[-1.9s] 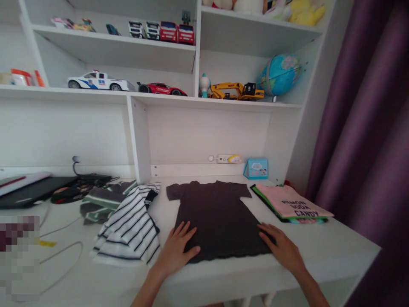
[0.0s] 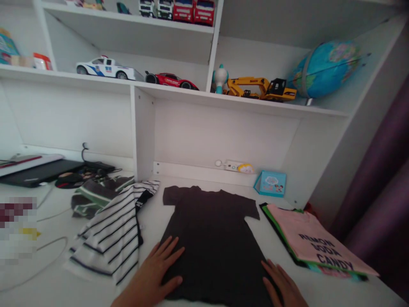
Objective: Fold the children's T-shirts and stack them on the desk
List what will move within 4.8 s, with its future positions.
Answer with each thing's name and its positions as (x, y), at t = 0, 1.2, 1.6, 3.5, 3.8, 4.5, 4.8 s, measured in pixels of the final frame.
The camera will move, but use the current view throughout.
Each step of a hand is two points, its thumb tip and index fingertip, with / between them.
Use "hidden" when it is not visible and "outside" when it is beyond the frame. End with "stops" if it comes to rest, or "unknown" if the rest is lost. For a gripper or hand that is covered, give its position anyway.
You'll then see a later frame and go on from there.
dark gray printed T-shirt: (211, 239) (211, 239) (206, 241) (216, 237) (208, 234) (207, 236) (199, 233)
left hand: (179, 279)/(185, 248) (188, 220)/(189, 208) (169, 198)/(169, 196) (204, 207)/(202, 198) (201, 208)/(201, 199) (201, 209)/(203, 201) (199, 209)/(201, 203)
right hand: (264, 284)/(262, 265) (246, 239)/(245, 228) (233, 222)/(237, 213) unknown

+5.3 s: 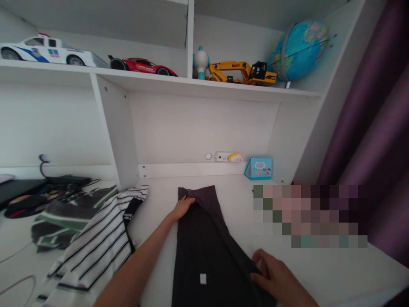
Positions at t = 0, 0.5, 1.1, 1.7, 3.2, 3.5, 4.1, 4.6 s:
dark gray printed T-shirt: (206, 243) (201, 243) (206, 231) (205, 230) (206, 253) (206, 237) (206, 232) (206, 232)
left hand: (193, 202)/(196, 202) (191, 199)/(189, 202) (218, 201)/(212, 189) (219, 196)/(215, 189) (173, 299)/(183, 286) (190, 206)/(187, 209) (186, 205)/(186, 204) (182, 208)/(183, 203)

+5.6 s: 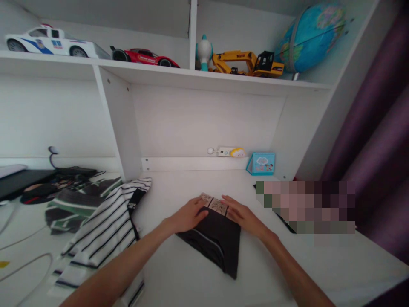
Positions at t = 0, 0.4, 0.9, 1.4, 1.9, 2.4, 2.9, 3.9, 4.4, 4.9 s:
dark gray printed T-shirt: (214, 234) (202, 230) (201, 224) (206, 231) (206, 227) (210, 228) (227, 228) (304, 205) (295, 200) (301, 209)
white T-shirt with black stripes: (105, 235) (105, 235) (105, 235) (105, 235) (105, 235) (105, 235) (105, 235) (105, 235) (105, 235) (150, 230)
left hand: (207, 215)/(210, 204) (214, 212)/(218, 207) (204, 226)/(193, 204) (202, 214)/(194, 199) (182, 219)/(182, 214) (192, 221)/(189, 222) (214, 232)/(207, 213) (294, 211)/(277, 198) (165, 203)/(167, 197) (155, 185)/(157, 185)
right hand: (228, 212)/(221, 204) (217, 235)/(221, 220) (214, 228)/(216, 211) (208, 207)/(210, 196) (229, 217)/(230, 215) (228, 223)/(229, 219) (242, 217)/(237, 212) unknown

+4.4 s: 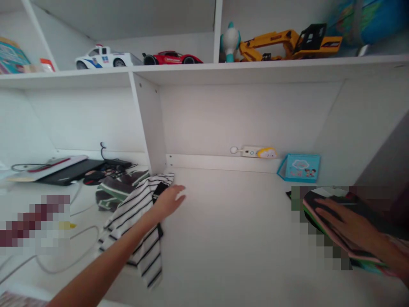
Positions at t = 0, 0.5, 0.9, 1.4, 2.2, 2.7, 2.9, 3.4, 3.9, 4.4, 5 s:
dark gray printed T-shirt: (348, 217) (357, 228) stops
white T-shirt with black stripes: (135, 222) (169, 220) (219, 207) (219, 211) (252, 224) (254, 186) (256, 161) (239, 220) (227, 232) (224, 222) (224, 219)
left hand: (184, 197)/(186, 192) (175, 179)/(177, 179) (200, 222)/(205, 212) (213, 211)/(219, 212) (192, 163)/(193, 162) (186, 141)/(187, 145) (163, 107)/(165, 108) (195, 139)/(191, 140) (209, 202)/(205, 190) stops
right hand: (320, 210)/(317, 204) (171, 249)/(179, 211) (236, 210)/(231, 215) (234, 212)/(234, 203) (287, 134)/(292, 139) (400, 59)/outside unknown

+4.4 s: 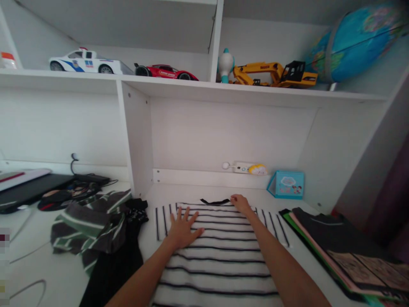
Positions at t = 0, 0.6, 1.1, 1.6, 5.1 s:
white T-shirt with black stripes: (219, 252) (219, 248) (222, 268) (222, 268) (243, 265)
right hand: (229, 200)/(230, 198) (200, 204)/(197, 199) (235, 235)/(233, 219) (262, 295)/(260, 260) (272, 236)/(270, 230)

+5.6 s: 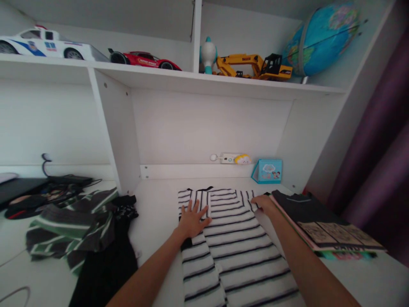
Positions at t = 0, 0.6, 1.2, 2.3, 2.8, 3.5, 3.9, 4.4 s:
white T-shirt with black stripes: (230, 243) (216, 252) (217, 252) (215, 234) (215, 235) (215, 237) (213, 247) (215, 260)
right hand: (250, 192)/(253, 190) (216, 221)/(215, 212) outside/(239, 293) (215, 184)/(215, 182) (216, 186)/(216, 186) (205, 201)/(210, 191) (229, 253)/(224, 231) outside/(251, 299)

